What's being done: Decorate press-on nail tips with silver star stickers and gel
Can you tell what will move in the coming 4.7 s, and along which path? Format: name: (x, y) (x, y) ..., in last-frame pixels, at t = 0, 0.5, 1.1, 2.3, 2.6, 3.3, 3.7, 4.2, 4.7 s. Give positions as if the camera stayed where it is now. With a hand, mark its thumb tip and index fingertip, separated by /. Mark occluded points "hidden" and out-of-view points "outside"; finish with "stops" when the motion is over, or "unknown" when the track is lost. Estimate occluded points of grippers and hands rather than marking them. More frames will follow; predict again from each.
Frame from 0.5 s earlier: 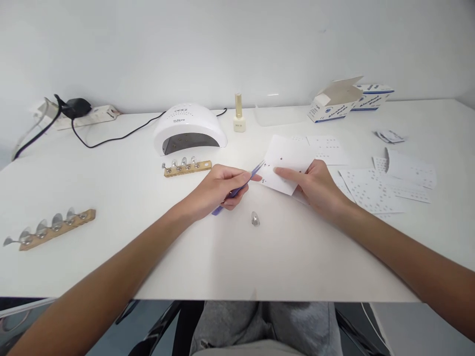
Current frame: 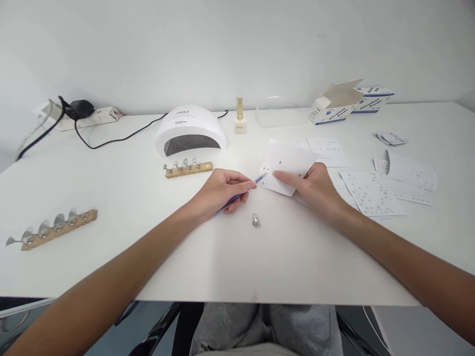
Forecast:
purple tweezers: (242, 193) (243, 192) (242, 192) (235, 169) (235, 170) (241, 169) (247, 185) stops
nail tip on small metal stand: (256, 221) (256, 221) (256, 221) (256, 221) (256, 222) (273, 174) stops
white sticker sheet with sparse stickers: (286, 168) (285, 169) (285, 169) (267, 172) stops
left hand: (256, 184)/(255, 190) (257, 183)/(255, 189) (256, 183)/(255, 190) (242, 164)/(246, 170) (243, 165)/(246, 172) (249, 169)/(248, 172) (252, 187)/(254, 189) stops
right hand: (276, 170)/(276, 173) (275, 172)/(276, 175) (275, 172)/(276, 175) (267, 225)/(256, 212) (256, 227)/(251, 224) (272, 176)/(274, 176) (274, 176)/(273, 175) (276, 176)/(275, 175) (278, 175)/(276, 175)

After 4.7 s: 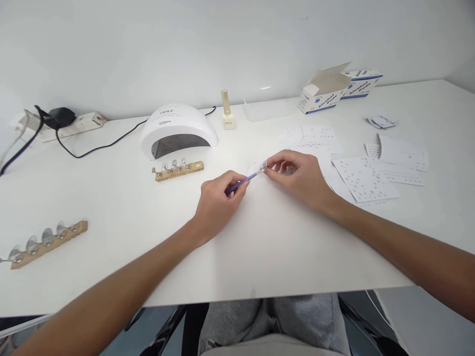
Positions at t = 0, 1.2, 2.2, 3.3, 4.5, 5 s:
purple tweezers: (238, 184) (238, 184) (232, 172) (213, 158) (219, 163) (218, 163)
nail tip on small metal stand: (263, 167) (264, 167) (263, 168) (248, 200) stops
left hand: (244, 184)/(247, 187) (244, 184)/(247, 187) (239, 173)/(242, 169) (232, 156)/(230, 152) (237, 164)/(237, 161) (236, 163)/(236, 161)
right hand: (269, 169)/(267, 169) (272, 169)/(271, 171) (269, 171)/(267, 171) (258, 199)/(251, 204) stops

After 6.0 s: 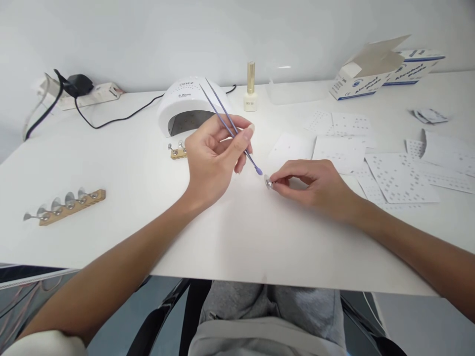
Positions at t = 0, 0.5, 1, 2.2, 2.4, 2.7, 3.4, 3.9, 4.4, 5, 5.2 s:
purple tweezers: (233, 129) (234, 132) (238, 137) (242, 167) (242, 166) (244, 164) (255, 166) (257, 173) stops
nail tip on small metal stand: (269, 182) (262, 204) (264, 216) stops
curled sheet of star stickers: (339, 154) (339, 154) (339, 154) (339, 154) (346, 149) (322, 140) (292, 151) stops
left hand: (256, 128)/(251, 131) (256, 131)/(250, 135) (258, 136)/(254, 138) (259, 157)/(256, 157) (259, 156)/(257, 156) (264, 152)/(261, 154) (268, 161)/(254, 176) (262, 174)/(246, 186) stops
right hand: (275, 185)/(271, 187) (265, 208)/(259, 206) (261, 221)/(260, 217) (340, 123)/(342, 115) (345, 130)/(364, 119) (320, 139)/(339, 96) (290, 158)/(285, 152) (290, 159)/(289, 154) (290, 157)/(284, 150) (291, 158)/(287, 153) (292, 157)/(297, 157)

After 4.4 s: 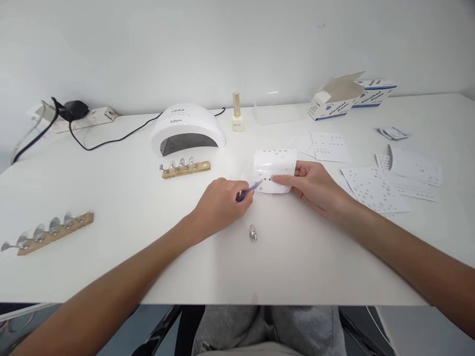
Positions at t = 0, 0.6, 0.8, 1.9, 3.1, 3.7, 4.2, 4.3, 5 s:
left hand: (249, 193)/(234, 203) (251, 193)/(238, 204) (251, 193)/(237, 204) (252, 193)/(238, 203) (254, 193)/(238, 204) (254, 192)/(238, 203) (253, 185)/(243, 204) stops
right hand: (274, 176)/(269, 168) (274, 176)/(271, 172) (275, 176)/(280, 176) (275, 176)/(284, 179) (275, 178)/(286, 181) (275, 179)/(290, 181) (276, 176)/(280, 177) (276, 175)/(278, 176) (276, 176)/(283, 180)

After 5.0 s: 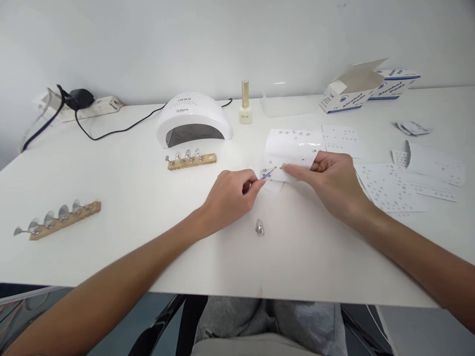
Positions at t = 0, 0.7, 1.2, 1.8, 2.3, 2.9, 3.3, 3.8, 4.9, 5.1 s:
purple tweezers: (255, 184) (257, 185) (257, 179) (258, 180) (257, 179) (247, 171) (261, 187) stops
nail tip on small metal stand: (260, 227) (260, 227) (260, 227) (260, 229) (260, 223) (284, 163) (281, 167) (279, 171) (279, 170) (282, 167)
curled sheet of star stickers: (289, 155) (288, 157) (279, 151) stops
left hand: (262, 182)/(252, 196) (265, 183)/(255, 196) (257, 181)/(256, 187) (258, 180)/(256, 184) (260, 179)/(255, 183) (255, 169)/(256, 179) (265, 188)/(257, 201) (267, 189)/(259, 201) (266, 189)/(254, 203) (266, 190)/(255, 203)
right hand: (286, 169)/(293, 174) (288, 166)/(291, 158) (294, 191)/(289, 192) (259, 237)/(259, 230) (262, 224)/(260, 225) (282, 168)/(282, 166) (278, 173)/(278, 170) stops

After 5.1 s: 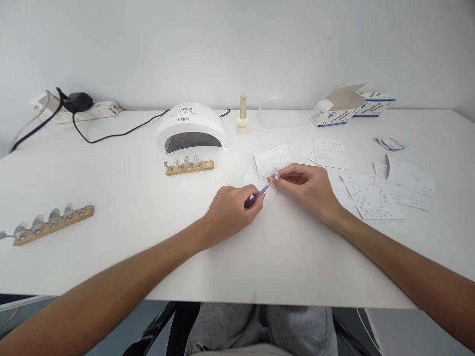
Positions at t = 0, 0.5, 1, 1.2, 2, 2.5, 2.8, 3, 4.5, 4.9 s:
purple tweezers: (257, 196) (228, 179) (234, 161) (225, 156) (228, 186) (225, 191) (219, 185) (226, 189) (217, 164) (222, 160)
nail tip on small metal stand: (276, 176) (297, 153) (269, 189) (269, 192) (269, 191) (269, 188) (271, 185) (270, 185) (262, 224) (267, 223)
left hand: (261, 196)/(251, 209) (237, 159)/(244, 169) (248, 155)/(240, 152) (250, 160)/(235, 158) (256, 189)/(259, 193) (256, 193)/(263, 195) (251, 186)/(255, 182) (258, 191)/(263, 192) (247, 167)/(238, 161) (245, 165)/(238, 153)
right hand: (272, 179)/(273, 179) (291, 162)/(294, 161) (267, 198)/(270, 193) (268, 201)/(268, 197) (267, 198)/(273, 199) (267, 197)/(274, 197) (268, 195)/(276, 192) (266, 197)/(272, 193) (257, 232)/(256, 224) (295, 170)/(286, 170)

